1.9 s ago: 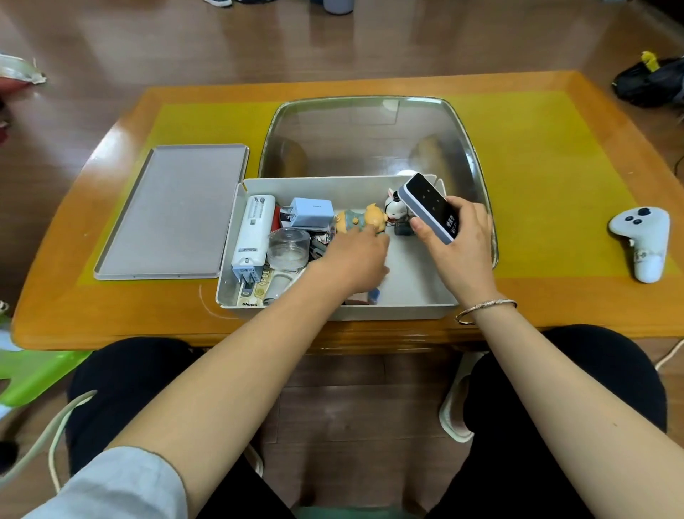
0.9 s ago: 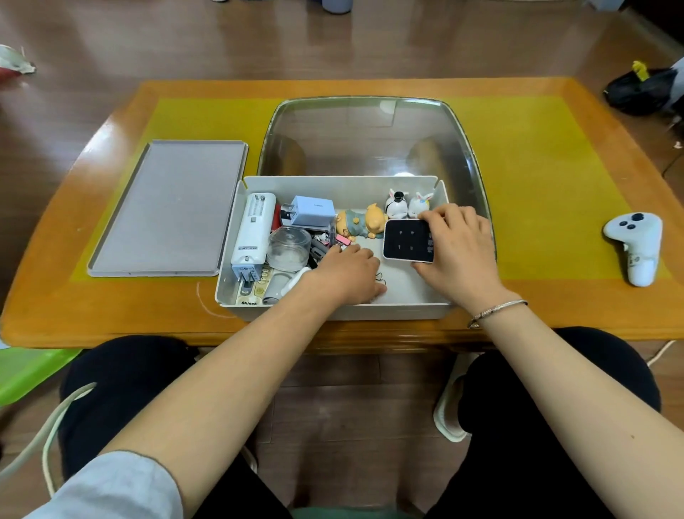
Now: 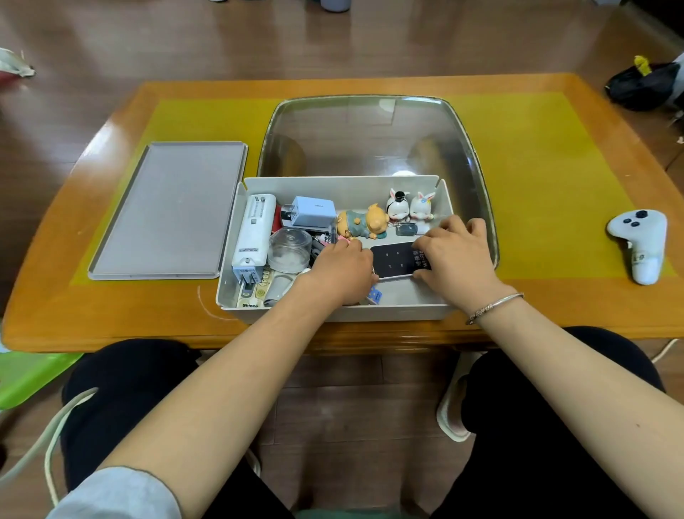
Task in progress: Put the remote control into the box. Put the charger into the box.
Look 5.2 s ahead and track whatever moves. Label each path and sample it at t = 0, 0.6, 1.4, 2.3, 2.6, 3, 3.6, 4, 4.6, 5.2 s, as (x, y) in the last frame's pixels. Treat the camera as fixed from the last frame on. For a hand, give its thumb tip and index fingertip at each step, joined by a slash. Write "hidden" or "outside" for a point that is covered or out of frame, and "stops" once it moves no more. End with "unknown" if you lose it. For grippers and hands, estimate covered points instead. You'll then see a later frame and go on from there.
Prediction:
black-faced remote control: (400, 260) (403, 249) stops
light blue charger: (312, 212) (312, 212) (312, 212) (312, 212) (312, 212) (312, 212) (315, 212) (320, 208) (422, 204) (426, 206)
eraser in blue patterned sleeve: (373, 294) (373, 294) (373, 294) (373, 294) (373, 294) (373, 294) (373, 294) (373, 294) (373, 294) (383, 281)
left hand: (377, 270)/(362, 252) (389, 280)/(388, 248) (386, 288)/(392, 245) (355, 237)/(359, 220) (262, 232)/(249, 200) (252, 263)/(229, 221) (251, 265)/(225, 219) (259, 265)/(228, 219) (376, 293)/(394, 257) (372, 291)/(394, 265)
right hand: (411, 269)/(419, 246) (404, 256)/(408, 245) (408, 273)/(407, 270) (370, 277)/(383, 266) (365, 315)/(384, 315) (374, 308)/(393, 308) (332, 218)/(326, 198) (328, 223)/(329, 204) (420, 220)/(428, 201) (418, 222)/(432, 201)

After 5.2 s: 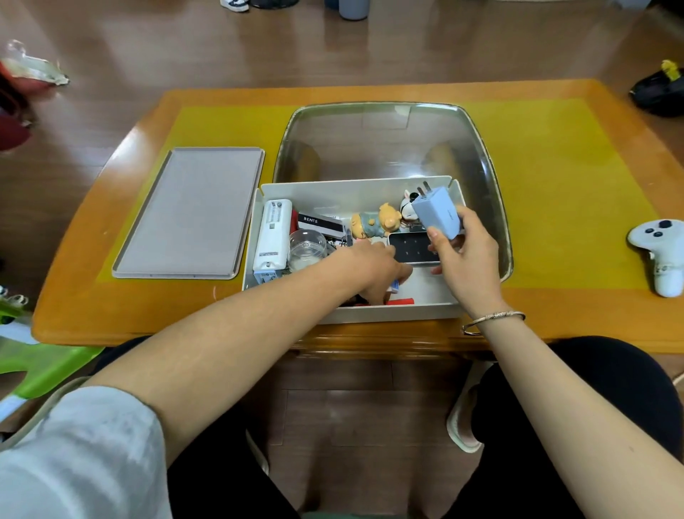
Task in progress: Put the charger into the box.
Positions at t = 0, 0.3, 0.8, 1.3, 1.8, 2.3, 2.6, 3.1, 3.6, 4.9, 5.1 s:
light blue charger: (437, 213) (437, 213) (438, 213) (439, 211) (441, 211) (439, 213) (437, 215) (416, 232) (403, 248) (410, 246) (403, 253)
red pen: (395, 302) (395, 302) (392, 269) (330, 217) (317, 227) (303, 237) stops
eraser in blue patterned sleeve: (393, 287) (393, 273) (393, 249) (370, 235) (349, 223) (332, 213) stops
left hand: (382, 296)/(405, 270) (393, 281)/(407, 268) (397, 279)/(398, 242) (331, 225)/(330, 193) (370, 229)/(367, 201) (376, 295)/(381, 299) (368, 294)/(375, 302) (399, 241)/(380, 210) (408, 261)/(402, 226) (392, 257)/(383, 234) (393, 268)/(392, 234)
right hand: (430, 229)/(444, 208) (430, 229)/(445, 207) (433, 226)/(445, 206) (433, 227)/(446, 207) (435, 226)/(448, 205) (433, 229)/(446, 208) (430, 230)/(444, 208) (410, 249)/(419, 226) (396, 268)/(406, 247) (401, 267)/(408, 223) (402, 272)/(408, 237)

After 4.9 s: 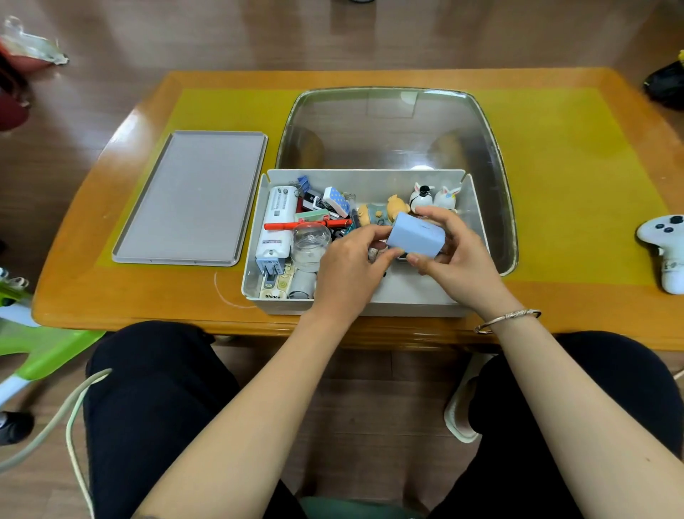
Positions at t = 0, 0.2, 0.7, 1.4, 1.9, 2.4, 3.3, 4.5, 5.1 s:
light blue charger: (416, 235) (408, 243) (416, 252) (417, 271) (431, 281) (452, 280) (458, 283) stops
long white device: (278, 222) (278, 222) (278, 222) (278, 222) (278, 222) (278, 222) (278, 222) (278, 222) (264, 214)
left hand: (396, 247)/(387, 224) (397, 258)/(397, 223) (412, 284)/(404, 239) (416, 294)/(417, 252) (436, 285)/(427, 253) (466, 320)/(461, 275) (472, 309)/(446, 271) (272, 263)/(260, 235) (269, 226)/(260, 208)
right hand: (405, 258)/(413, 213) (406, 262)/(414, 226) (425, 231)/(419, 222) (468, 240)/(478, 206) (477, 245)/(483, 213) (484, 233)/(475, 220) (485, 234)/(475, 222) (321, 264)/(310, 260) (298, 266)/(289, 257)

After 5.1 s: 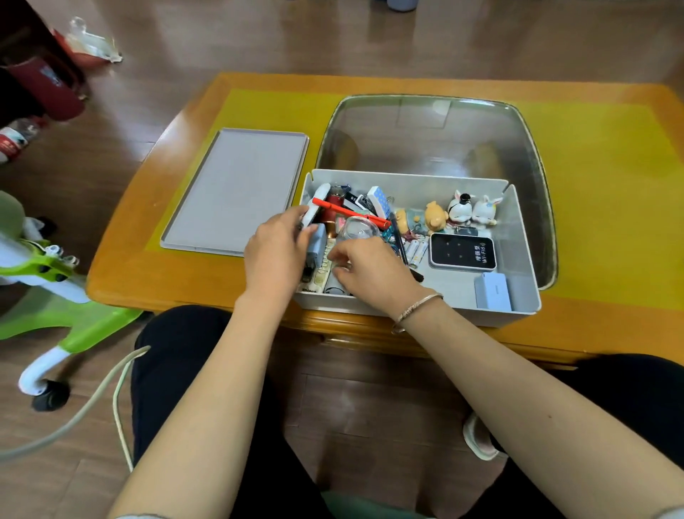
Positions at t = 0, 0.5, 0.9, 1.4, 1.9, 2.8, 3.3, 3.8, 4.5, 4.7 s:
light blue charger: (315, 246) (306, 249) (307, 241) (319, 238) (375, 246) (409, 237) (414, 237) (426, 240) (434, 242) (433, 245)
long white device: (311, 211) (305, 206) (303, 204) (304, 204) (319, 227) stops
left hand: (312, 222)/(304, 205) (304, 213)/(303, 194) (303, 209)/(302, 190) (304, 209)/(300, 192) (389, 262)/(372, 217) (394, 230)/(390, 218) (386, 232)/(393, 216) (398, 249)/(397, 211) (401, 250)/(399, 237) (416, 259)/(402, 225)
right hand: (337, 263)/(328, 254) (304, 269)/(306, 226) (314, 241)/(306, 232) (332, 228)/(337, 228) (399, 243)/(401, 242) (409, 254)/(414, 227) (416, 259)/(426, 221) (412, 261)/(426, 224) (416, 259)/(434, 229) (426, 260)/(435, 227)

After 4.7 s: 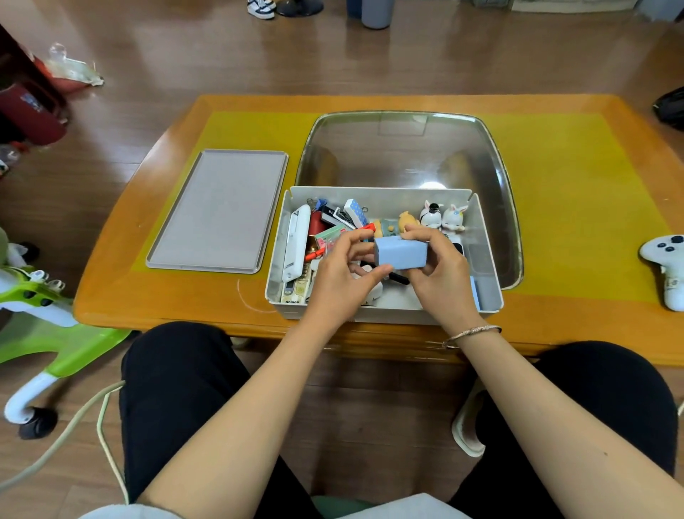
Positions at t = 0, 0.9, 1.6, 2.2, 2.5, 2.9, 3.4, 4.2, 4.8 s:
light blue charger: (401, 254) (409, 269) (439, 289) (442, 289) (443, 290) (444, 291) (445, 291) (439, 296) (439, 296)
left hand: (388, 267)/(374, 236) (410, 296)/(412, 240) (440, 308)/(435, 275) (461, 310)/(441, 280) (446, 324)/(449, 282) (442, 314)/(450, 281) (445, 312)/(446, 294) (451, 321)/(442, 290) (290, 263)/(278, 226)
right hand: (399, 267)/(404, 236) (411, 256)/(413, 233) (473, 270)/(472, 250) (485, 268)/(475, 258) (483, 281)/(465, 271) (482, 282)/(466, 275) (484, 283)/(464, 268) (479, 269)/(472, 249) (410, 273)/(403, 259)

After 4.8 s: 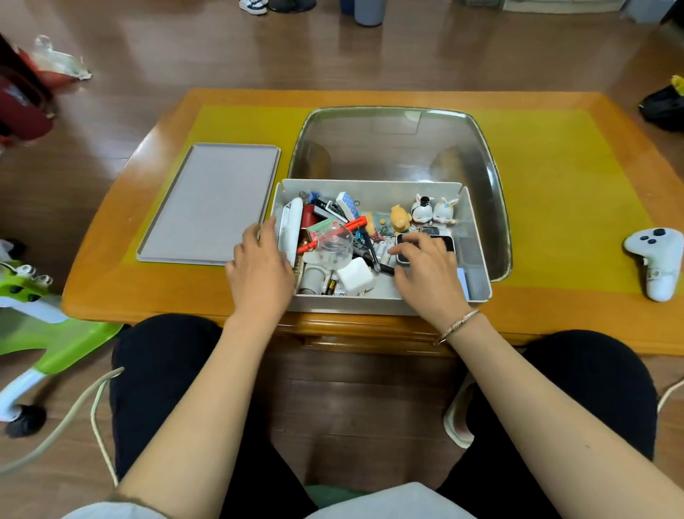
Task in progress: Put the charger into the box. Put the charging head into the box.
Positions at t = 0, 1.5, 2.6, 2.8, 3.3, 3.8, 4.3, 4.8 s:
white square charging head: (355, 276) (349, 272) (404, 245) (408, 245) (406, 251) stops
left hand: (281, 255)/(269, 218) (273, 257)/(262, 218) (291, 245)/(281, 215) (334, 242)/(332, 218) (402, 265)/(402, 225) (404, 269)/(400, 234) (404, 273)/(404, 239) (404, 271)/(391, 250)
right hand: (400, 264)/(393, 251) (351, 288)/(342, 259) (399, 271)/(405, 230) (399, 269)/(410, 228) (394, 265)/(408, 226) (414, 240)/(398, 239) (412, 244)/(400, 239) (415, 244)/(409, 240)

